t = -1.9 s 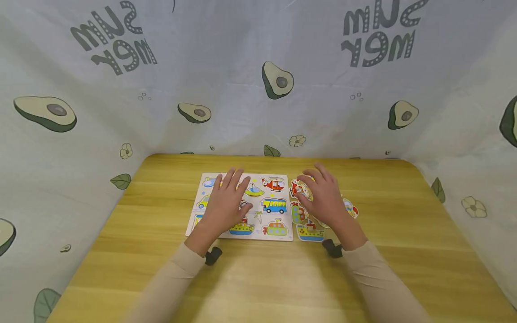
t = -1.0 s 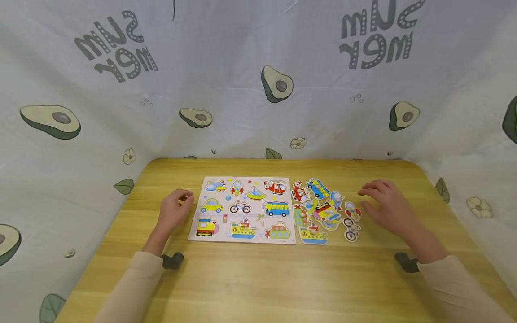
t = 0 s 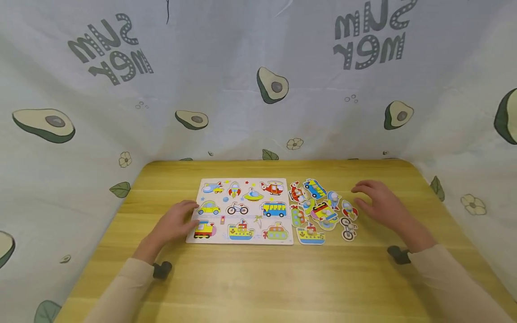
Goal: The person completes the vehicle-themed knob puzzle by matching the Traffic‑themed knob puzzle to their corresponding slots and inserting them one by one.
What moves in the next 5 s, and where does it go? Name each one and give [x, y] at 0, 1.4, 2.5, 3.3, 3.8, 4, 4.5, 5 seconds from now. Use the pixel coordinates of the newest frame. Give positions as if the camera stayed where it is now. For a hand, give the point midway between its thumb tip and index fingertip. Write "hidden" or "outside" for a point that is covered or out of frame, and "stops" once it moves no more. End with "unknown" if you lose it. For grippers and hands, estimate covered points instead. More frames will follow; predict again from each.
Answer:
blue and yellow bus puzzle piece: [315, 189] [315, 189] [312, 189] [312, 188] [317, 186] [321, 185] [317, 177] [306, 175]
right hand: [366, 198] [343, 187] [323, 183] [324, 187] [329, 184] [332, 183] [328, 176] [316, 174]

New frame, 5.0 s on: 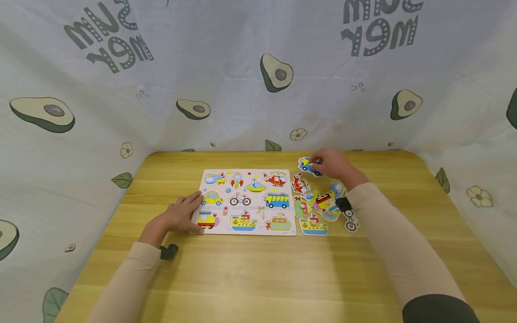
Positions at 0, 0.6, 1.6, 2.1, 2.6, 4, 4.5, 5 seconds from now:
blue and yellow bus puzzle piece: [309, 167] [288, 170] [277, 195] [277, 198] stops
right hand: [320, 166] [298, 171] [286, 195] [285, 198] [284, 201] [298, 180] [319, 171] [317, 177]

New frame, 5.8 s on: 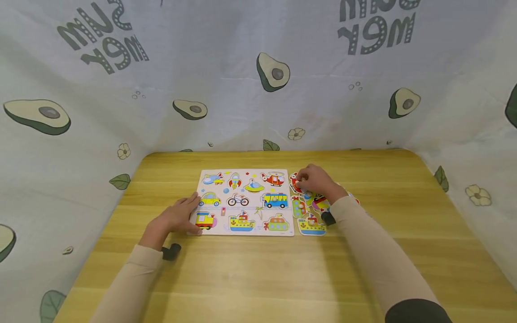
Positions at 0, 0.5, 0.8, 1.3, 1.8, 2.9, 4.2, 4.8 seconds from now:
red helicopter puzzle piece: [296, 184] [296, 183] [296, 183] [297, 179] [296, 174] [274, 178] stops
right hand: [306, 185] [306, 184] [306, 184] [307, 177] [305, 174] [286, 178] [282, 179] [282, 179]

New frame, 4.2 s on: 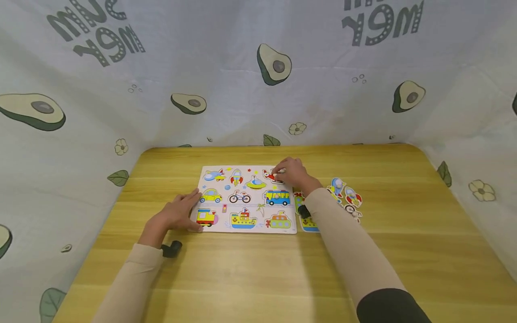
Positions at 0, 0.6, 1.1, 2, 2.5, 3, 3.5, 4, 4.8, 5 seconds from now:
yellow and red train puzzle piece: [325, 199] [325, 199] [325, 199] [325, 199] [325, 199] [323, 198] [319, 200] [318, 201] [315, 197] [309, 194]
right hand: [283, 175] [283, 175] [283, 175] [331, 173] [343, 193] [341, 202] [332, 202] [331, 203] [326, 199] [319, 195]

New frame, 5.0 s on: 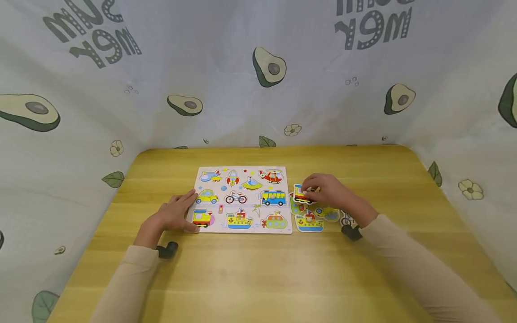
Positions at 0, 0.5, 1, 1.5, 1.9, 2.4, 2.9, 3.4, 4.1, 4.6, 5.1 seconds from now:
yellow and red train puzzle piece: [304, 194] [272, 190] [261, 189] [262, 190] [249, 194] [215, 217] [207, 218] [203, 218] stops
right hand: [313, 195] [280, 190] [269, 190] [270, 189] [257, 195] [223, 216] [217, 218] [214, 218] [209, 219] [225, 221] [306, 207]

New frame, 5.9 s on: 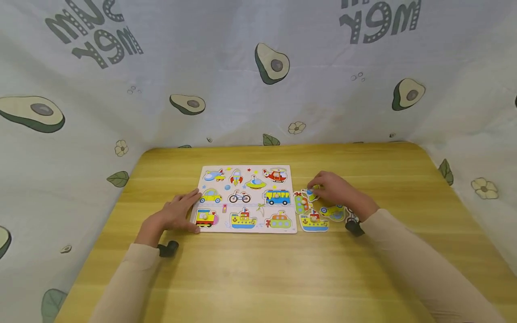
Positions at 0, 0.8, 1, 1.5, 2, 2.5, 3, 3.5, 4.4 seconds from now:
yellow and blue UFO puzzle piece: [312, 195] [313, 192] [313, 187] [297, 176] [269, 179] [254, 183] stops
right hand: [322, 192] [323, 190] [325, 186] [309, 176] [280, 178] [264, 184] stops

